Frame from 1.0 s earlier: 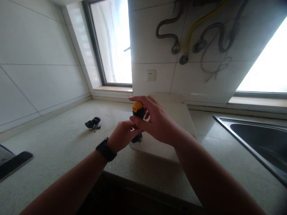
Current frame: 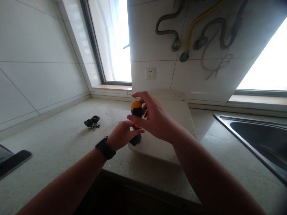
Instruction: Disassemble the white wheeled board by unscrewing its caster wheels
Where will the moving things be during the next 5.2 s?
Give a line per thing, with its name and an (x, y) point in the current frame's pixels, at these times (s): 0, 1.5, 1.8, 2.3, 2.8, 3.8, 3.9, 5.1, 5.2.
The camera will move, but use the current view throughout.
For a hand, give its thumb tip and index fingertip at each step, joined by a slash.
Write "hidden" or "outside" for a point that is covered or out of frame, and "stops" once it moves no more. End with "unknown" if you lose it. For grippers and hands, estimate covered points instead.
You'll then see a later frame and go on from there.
orange and black screwdriver: (137, 114) (136, 112) (136, 113) (139, 116) (140, 113) hidden hidden (153, 126) (153, 126)
left hand: (142, 130)/(141, 131) (142, 130)/(143, 133) (142, 129)/(139, 134) (144, 132)/(140, 136) (146, 132)/(142, 131) (143, 129)/(142, 131) (143, 129)/(142, 131) (96, 128)/(94, 129) (95, 128)/(94, 129)
right hand: (130, 118)/(131, 99) (135, 115)/(129, 98) (139, 116)/(130, 96) (133, 119)/(129, 102) (138, 111)/(134, 97) unknown

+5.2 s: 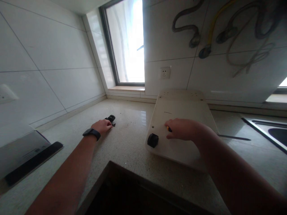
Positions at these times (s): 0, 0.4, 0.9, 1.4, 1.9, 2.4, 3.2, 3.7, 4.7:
orange and black screwdriver: (169, 128) (169, 129) (169, 129) (170, 128) (178, 125) (181, 109) (159, 121) (157, 123) (158, 127)
white board: (183, 121) (183, 121) (183, 121) (182, 122) (181, 122) (176, 124) stops
black caster wheel: (153, 140) (153, 140) (153, 140) (155, 141) (166, 144) (170, 150) stops
left hand: (112, 127)/(111, 128) (109, 129)/(108, 129) (116, 123)/(114, 125) (150, 139)/(155, 134) (158, 151)/(160, 135) (160, 153)/(161, 141) (159, 152)/(160, 140) (159, 152)/(160, 140) (161, 143)/(167, 140)
right hand: (169, 137)/(168, 130) (169, 137)/(168, 130) (169, 137)/(168, 130) (170, 137)/(167, 129) (176, 132)/(174, 128) (184, 95)/(190, 88) (158, 116)/(159, 109) (156, 123)/(156, 116) (166, 134)/(149, 116)

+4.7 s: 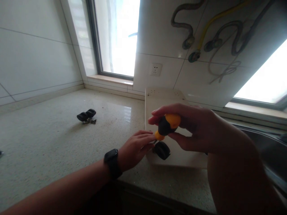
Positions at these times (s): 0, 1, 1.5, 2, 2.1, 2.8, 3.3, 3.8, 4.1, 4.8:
orange and black screwdriver: (163, 130) (166, 123) (162, 124) (163, 123) (163, 122) (162, 121) (162, 121) (163, 118) (162, 118) (163, 116)
left hand: (154, 144)/(160, 141) (159, 142)/(159, 138) (161, 142)/(161, 140) (164, 144)/(157, 139) (164, 145)/(158, 137) (161, 142)/(157, 140) (162, 143)/(160, 136) (162, 141)/(155, 138) (160, 139)/(158, 136) (161, 139)/(157, 136)
right hand: (170, 138)/(154, 116) (167, 124)/(160, 105) (164, 129)/(156, 112) (163, 126)/(154, 111) (160, 126)/(154, 107) (161, 124)/(154, 110) (164, 119)/(161, 99) (160, 116)/(161, 102) (163, 118)/(164, 97) (164, 112)/(161, 91)

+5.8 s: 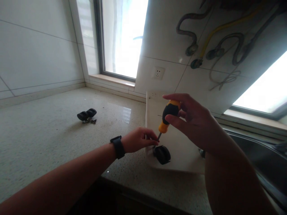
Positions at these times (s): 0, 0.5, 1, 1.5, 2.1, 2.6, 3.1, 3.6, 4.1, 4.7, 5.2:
orange and black screwdriver: (166, 121) (167, 118) (165, 124) (167, 124) (167, 125) (168, 124) (168, 121) (168, 120) (167, 118) (170, 119) (174, 117)
left hand: (159, 144)/(158, 143) (155, 150)/(160, 140) (153, 155)/(159, 145) stops
right hand: (166, 118)/(163, 100) (168, 116)/(169, 91) (165, 120)/(166, 108) (170, 120)/(167, 108) (167, 123)/(168, 107) (164, 122)/(169, 107) (164, 120)/(170, 100) (163, 119)/(171, 96) (165, 114)/(172, 97) (174, 111)/(174, 98) (181, 108)/(183, 94)

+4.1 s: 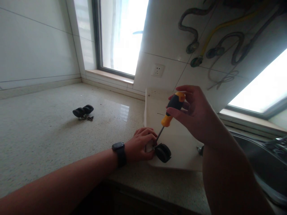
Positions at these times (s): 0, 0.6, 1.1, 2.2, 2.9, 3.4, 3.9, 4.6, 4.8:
orange and black screwdriver: (170, 115) (172, 116) (177, 114) (160, 107) (159, 108) (156, 109) (154, 111) stops
black caster wheel: (163, 153) (163, 153) (163, 153) (163, 153) (152, 154) (65, 116) (68, 116) stops
small metal screw: hidden hidden hidden (127, 117) (129, 107) (127, 110) (125, 116) stops
left hand: (153, 153)/(156, 145) (152, 154)/(156, 145) (153, 154)/(156, 145) (154, 161)/(164, 142) (150, 167)/(153, 145) (73, 117)/(64, 113) (77, 118)/(69, 113) (76, 117)/(64, 114) (76, 120)/(65, 111)
right hand: (168, 110)/(175, 93) (176, 108)/(178, 95) (184, 104)/(187, 90) (173, 101)/(176, 98) (169, 106)/(171, 105) (167, 106)/(170, 106) (165, 107)/(168, 106) stops

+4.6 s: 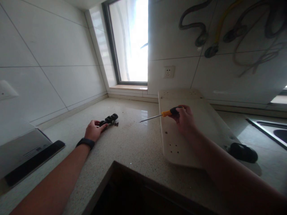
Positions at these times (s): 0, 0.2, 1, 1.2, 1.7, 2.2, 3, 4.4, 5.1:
orange and black screwdriver: (167, 113) (167, 113) (167, 114) (167, 114) (165, 116) (163, 118) (163, 119) (164, 119) (170, 118)
small metal screw: (141, 121) (141, 121) (141, 123) (141, 123) (140, 127) (138, 133) hidden hidden hidden
left hand: (107, 124)/(100, 123) (107, 126)/(100, 121) (107, 125)/(100, 122) (106, 124)/(100, 121) (131, 129)/(132, 125) (139, 133)/(139, 134) (115, 127)/(114, 127) (131, 135)/(126, 138) (171, 185)/(182, 166)
right hand: (176, 108)/(180, 106) (176, 108)/(180, 106) (176, 108)/(180, 106) (176, 108)/(180, 107) (174, 109)/(177, 107) (171, 110)/(174, 108) (170, 111)/(174, 108) (172, 111)/(176, 108) (178, 106)/(181, 108)

